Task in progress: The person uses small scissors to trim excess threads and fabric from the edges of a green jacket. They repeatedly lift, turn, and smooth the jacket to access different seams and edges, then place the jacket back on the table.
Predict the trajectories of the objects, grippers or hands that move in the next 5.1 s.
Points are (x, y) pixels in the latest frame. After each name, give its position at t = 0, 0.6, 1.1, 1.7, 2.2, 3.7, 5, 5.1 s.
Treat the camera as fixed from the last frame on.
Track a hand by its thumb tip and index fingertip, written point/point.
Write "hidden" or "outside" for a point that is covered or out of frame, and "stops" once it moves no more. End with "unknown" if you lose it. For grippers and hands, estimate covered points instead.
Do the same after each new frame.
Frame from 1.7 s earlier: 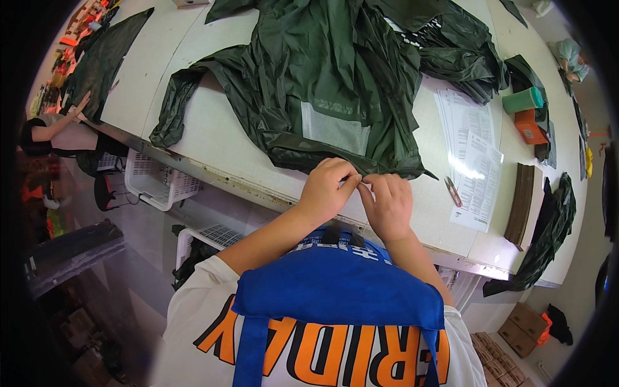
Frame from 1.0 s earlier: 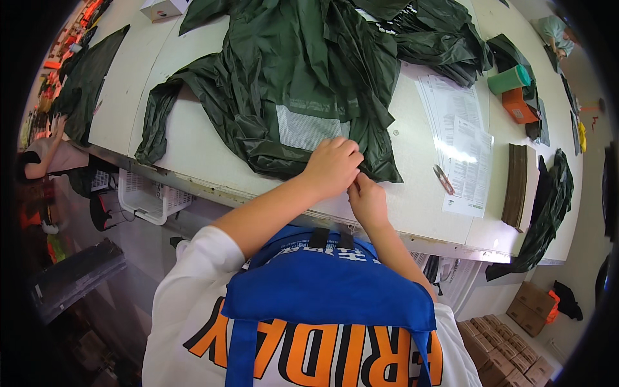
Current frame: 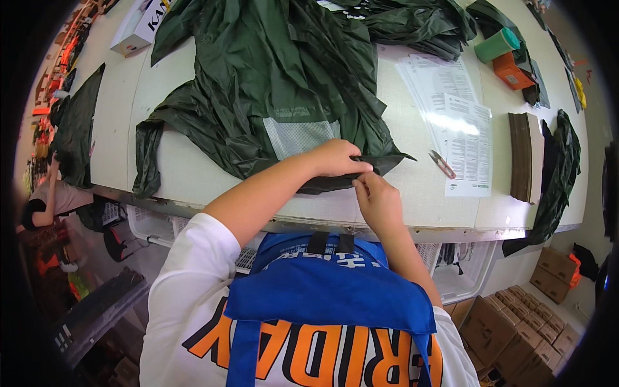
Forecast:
dark green jacket: (282, 92) (281, 94) (282, 96) (280, 99) (278, 104) (278, 87) (188, 126) (187, 127)
small red thread scissors: (442, 164) (442, 164) (442, 164) (442, 164) (442, 164) (450, 178) (223, 172) (227, 170)
left hand: (363, 173)/(354, 166) (363, 171)/(352, 167) (350, 188)/(354, 177) (351, 189)/(350, 183) (347, 191)/(341, 191) (146, 184)/(146, 183) (166, 202)/(165, 192) (166, 205)/(168, 198)
right hand: (358, 182)/(364, 184) (370, 180)/(375, 182) (367, 180)/(373, 184) (365, 186)/(364, 178) (358, 190)/(358, 186) (451, 164)/(452, 167) (238, 172)/(233, 166) (240, 166)/(235, 158)

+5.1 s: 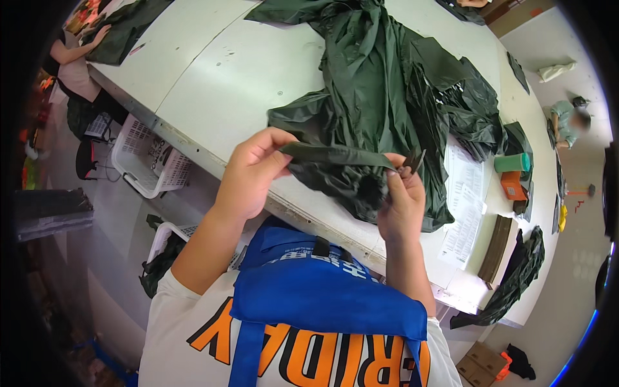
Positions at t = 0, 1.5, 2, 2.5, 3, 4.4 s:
dark green jacket: (377, 111) (385, 131) (380, 124) (361, 142) (357, 142) (350, 133)
small red thread scissors: (412, 165) (337, 211) (287, 231) (400, 239) hidden (348, 140)
left hand: (287, 150)/(298, 145) (290, 229)/(300, 229) (181, 156)/(184, 160) (126, 152)/(127, 138) (266, 187)/(267, 176) (302, 139)/(310, 121)
right hand: (391, 165)/(385, 157) (336, 214)/(342, 207) (275, 234)/(286, 215) (391, 249)/(395, 237) (403, 146)/(405, 147) (348, 145)/(353, 124)

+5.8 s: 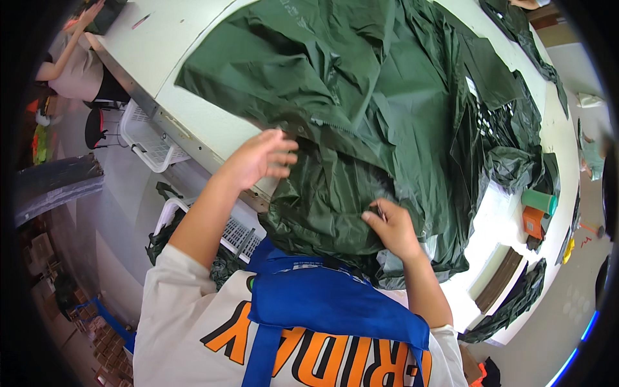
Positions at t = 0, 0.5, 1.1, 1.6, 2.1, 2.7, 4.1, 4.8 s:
dark green jacket: (358, 135) (351, 129) (358, 153) (339, 164) (362, 171) (373, 174) (366, 185) (371, 184)
small red thread scissors: (378, 212) (386, 263) (282, 257) (274, 271) (351, 186) (361, 202) (355, 211) (368, 219)
left hand: (281, 134)/(286, 134) (198, 77)/(202, 67) (274, 165)/(258, 135) (251, 162)/(267, 131) (298, 223)/(319, 183) (317, 225)/(321, 203) (297, 221)/(308, 224) (303, 234)/(314, 234)
right hand: (364, 216)/(372, 213) (382, 272)/(384, 267) (291, 258)/(277, 247) (282, 275)/(268, 267) (305, 196)/(320, 156) (321, 209)/(323, 208) (346, 226)/(358, 198) (353, 234)/(358, 215)

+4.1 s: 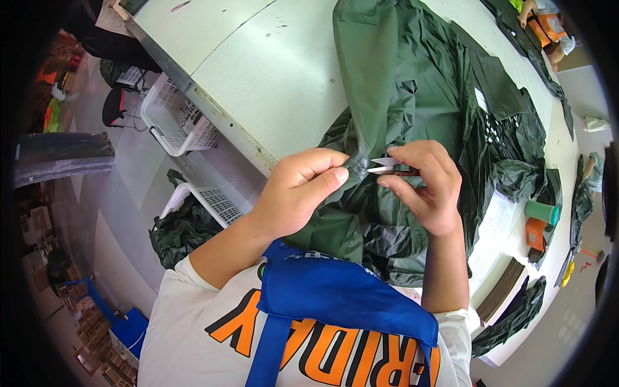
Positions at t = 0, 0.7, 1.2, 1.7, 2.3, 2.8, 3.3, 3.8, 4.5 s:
dark green jacket: (401, 145) (405, 144) (402, 145) (405, 138) (375, 129) (378, 153) (382, 160) (377, 171) (378, 167)
small red thread scissors: (391, 167) (403, 170) (400, 184) (375, 178) (379, 252) (421, 142) (363, 241) (476, 138) (500, 215)
left hand: (341, 171)/(348, 178) (344, 185)/(351, 188) (340, 203)/(356, 182) (338, 249)/(361, 238) (264, 50)/(271, 37) (340, 150)/(354, 113) (298, 112)/(320, 117) (329, 162)/(302, 76) (215, 24)/outside
right hand: (382, 182)/(395, 155) (390, 183)/(395, 166) (367, 183)/(375, 174) (360, 184)/(361, 163) (375, 265)/(364, 256) (384, 146)/(399, 112) (352, 248)/(345, 244) (466, 138)/(480, 130) (490, 210)/(501, 200)

